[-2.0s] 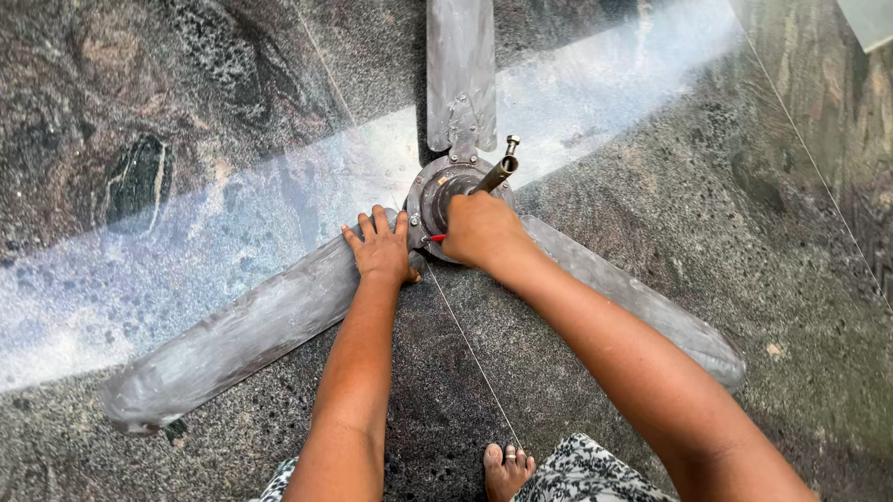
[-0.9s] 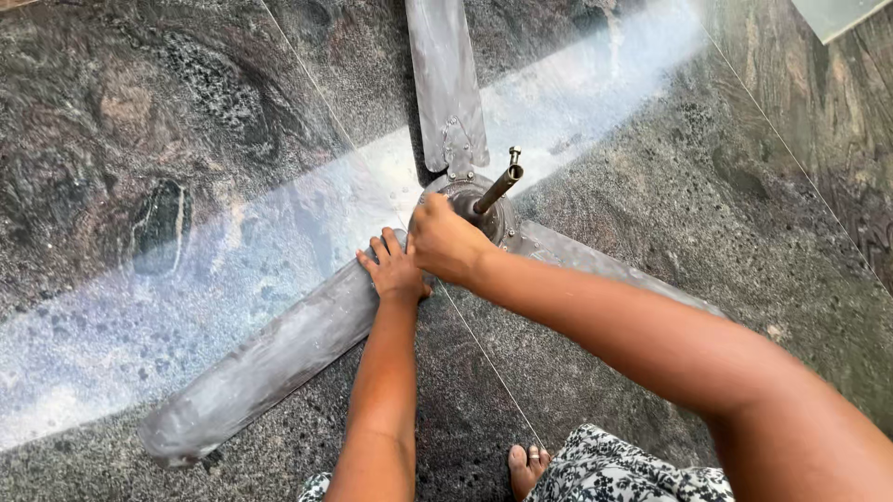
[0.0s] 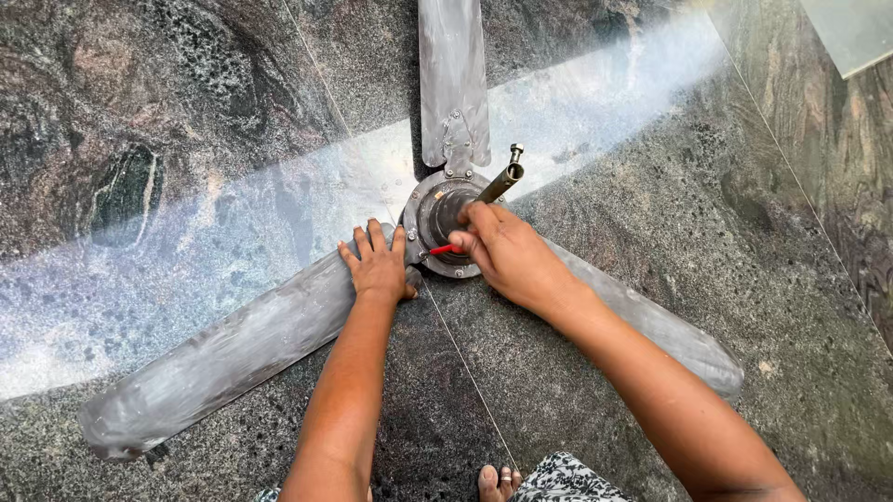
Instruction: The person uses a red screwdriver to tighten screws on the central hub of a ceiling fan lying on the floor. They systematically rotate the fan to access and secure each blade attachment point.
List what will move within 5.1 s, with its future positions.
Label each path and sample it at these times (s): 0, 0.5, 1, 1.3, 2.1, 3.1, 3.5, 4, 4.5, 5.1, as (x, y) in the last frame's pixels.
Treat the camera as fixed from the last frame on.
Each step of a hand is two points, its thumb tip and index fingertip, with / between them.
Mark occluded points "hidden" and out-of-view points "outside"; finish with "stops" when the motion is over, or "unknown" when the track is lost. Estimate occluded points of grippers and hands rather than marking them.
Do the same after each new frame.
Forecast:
red screwdriver: (446, 250) (451, 245) (465, 248) (459, 247) (459, 241) (458, 233) (455, 231) (461, 228) (454, 238) (458, 254)
grey fan blade: (230, 351) (237, 353) (240, 347) (239, 343) (223, 315) (218, 292) (220, 294) stops
left hand: (413, 297)/(399, 227) (416, 296)/(400, 225) (420, 295)/(397, 215) (420, 294)/(397, 215) (414, 247)/(419, 238) (416, 252)/(413, 239) stops
right hand: (457, 241)/(467, 219) (502, 251)/(467, 241) (478, 246)/(507, 235) (488, 252)/(477, 239) (466, 254)/(463, 224) (483, 242)/(458, 215) (473, 238)/(463, 206) (475, 225)/(477, 199) (477, 244)/(466, 226) (446, 273)/(450, 247)

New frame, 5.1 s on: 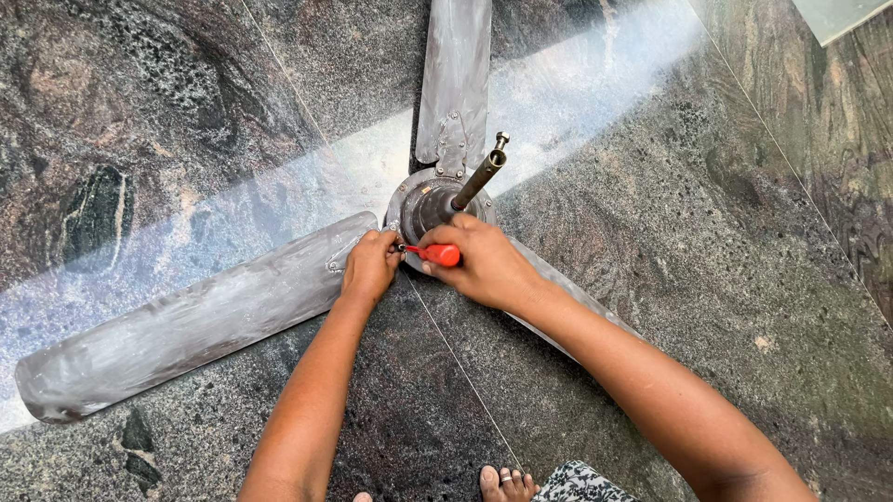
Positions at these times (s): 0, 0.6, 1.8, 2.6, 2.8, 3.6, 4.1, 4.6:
red screwdriver: (435, 254) (439, 238) (413, 230) (417, 237) (438, 229) (440, 207) (456, 208) (460, 199)
grey fan blade: (201, 318) (196, 324) (204, 325) (205, 325) (204, 327) (195, 332) (195, 313) (201, 277)
left hand: (402, 256)/(399, 244) (401, 263)/(367, 216) (391, 281)/(368, 218) (392, 282)/(375, 220) (402, 266)/(403, 238) (398, 258)/(405, 246) (407, 276)/(410, 267) (428, 327)/(424, 318)
right hand: (424, 274)/(426, 248) (437, 243)/(456, 224) (429, 231)/(421, 213) (423, 235)/(418, 214) (422, 233)/(435, 218) (445, 229)/(452, 210) (464, 229)/(462, 211) (470, 220)/(472, 200)

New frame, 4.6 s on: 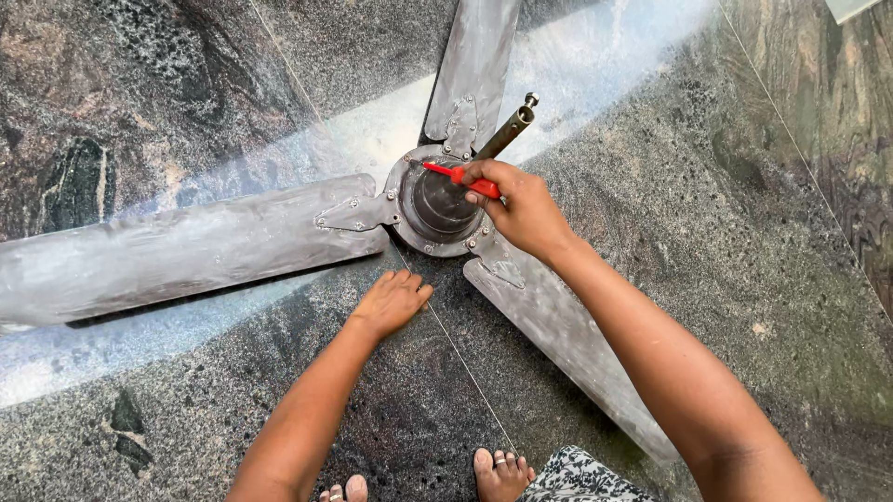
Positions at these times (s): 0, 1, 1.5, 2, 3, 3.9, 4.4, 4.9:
red screwdriver: (459, 176) (451, 191) (437, 195) (435, 194) (392, 187) (402, 200) (412, 193) (411, 193)
grey ceiling fan with downrod: (441, 201) (435, 200) (428, 197) (421, 203) (404, 220) stops
grey fan blade: (188, 250) (192, 299) (199, 315) stops
left hand: (423, 307)/(419, 298) (391, 270)/(356, 189) (395, 268)/(356, 191) unknown
right hand: (469, 198)/(471, 177) (452, 194)/(463, 178) (432, 194)/(449, 182) (432, 195)/(449, 181) (394, 169)/(400, 157) (405, 187)/(439, 195) (436, 183)/(442, 174) (423, 213)/(435, 205)

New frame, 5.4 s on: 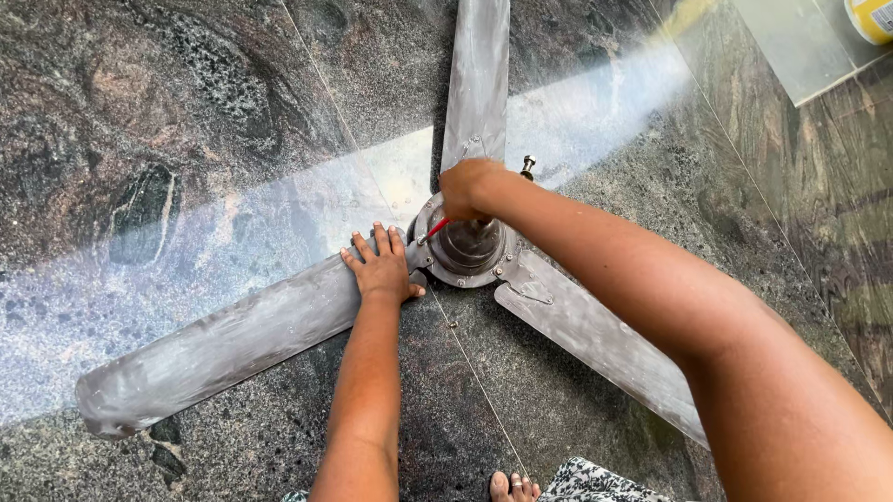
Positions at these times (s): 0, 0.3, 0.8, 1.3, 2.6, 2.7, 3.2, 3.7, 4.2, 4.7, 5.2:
red screwdriver: (438, 226) (440, 226) (442, 226) (444, 227) (440, 231) (450, 225) (443, 226) (445, 230) (457, 221) (458, 226) (461, 218)
right hand: (468, 217)/(476, 209) (441, 228)/(447, 228) (416, 213)/(419, 203) (459, 225)/(475, 213) (455, 220)/(461, 201) (469, 215)/(468, 200) (448, 214)/(469, 194) (483, 232)/(468, 222) (456, 207)/(489, 213) (470, 236)/(468, 222) (463, 208)/(490, 213)

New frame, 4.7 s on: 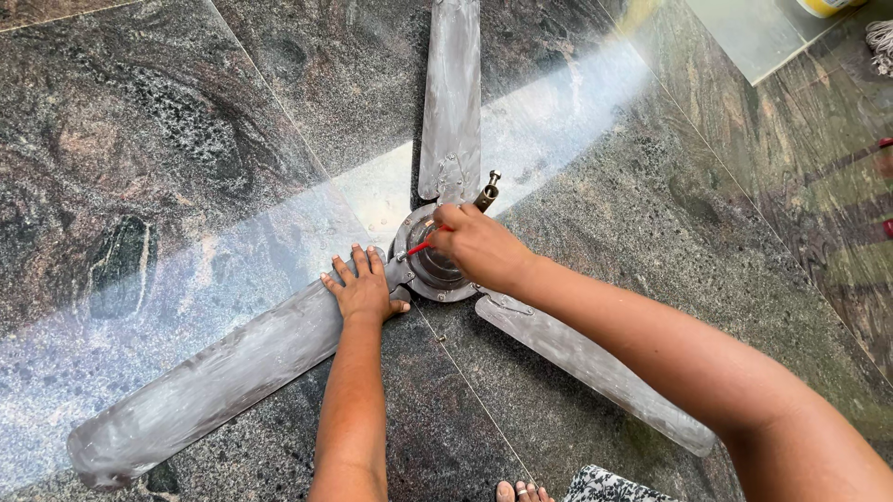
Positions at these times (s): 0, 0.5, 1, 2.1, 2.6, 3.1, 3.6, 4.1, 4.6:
red screwdriver: (426, 244) (427, 235) (409, 246) (418, 242) (412, 245) (408, 249) (413, 243) (418, 237) (404, 254)
right hand: (439, 252)/(435, 239) (427, 226)/(455, 226) (430, 244)/(425, 237) (440, 223)/(435, 210) (411, 231)/(425, 212) (428, 243)/(417, 229) (424, 259)/(420, 257) (411, 248)/(408, 221) (428, 259)/(418, 246)

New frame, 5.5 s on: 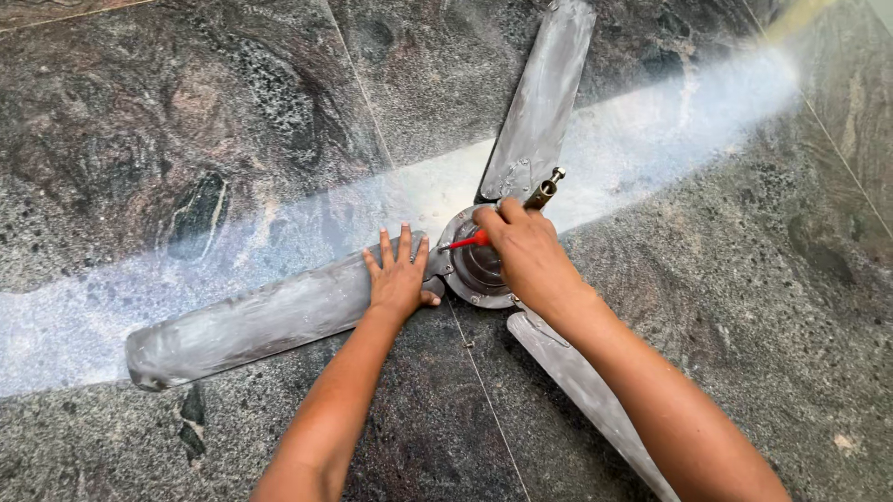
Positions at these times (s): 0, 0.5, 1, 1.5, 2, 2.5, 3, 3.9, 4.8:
red screwdriver: (476, 238) (490, 227) (493, 217) (489, 243) (492, 240) (483, 242) (488, 243) (584, 310) (575, 304)
grey ceiling fan with downrod: (483, 257) (485, 259) (485, 259) (485, 259) (485, 259) (485, 259) (485, 259) (488, 264) (518, 294)
grey fan blade: (276, 314) (274, 315) (274, 315) (274, 315) (251, 331) (289, 213) (319, 199) (301, 201) (301, 201)
left hand: (437, 306)/(424, 235) (438, 248)/(434, 243) (441, 249)/(431, 242) (457, 369)/(456, 353) (393, 334)/(397, 235) (382, 283)/(429, 273) (349, 295)/(410, 287) (427, 212)/(417, 218) (529, 207)/(511, 192)
right hand: (505, 248)/(481, 222) (531, 238)/(501, 216) (537, 239)/(511, 208) (531, 262)/(499, 234) (525, 258)/(506, 234) (510, 260)/(502, 235) (514, 258)/(506, 236) (615, 318)/(605, 300) (591, 309)/(586, 303)

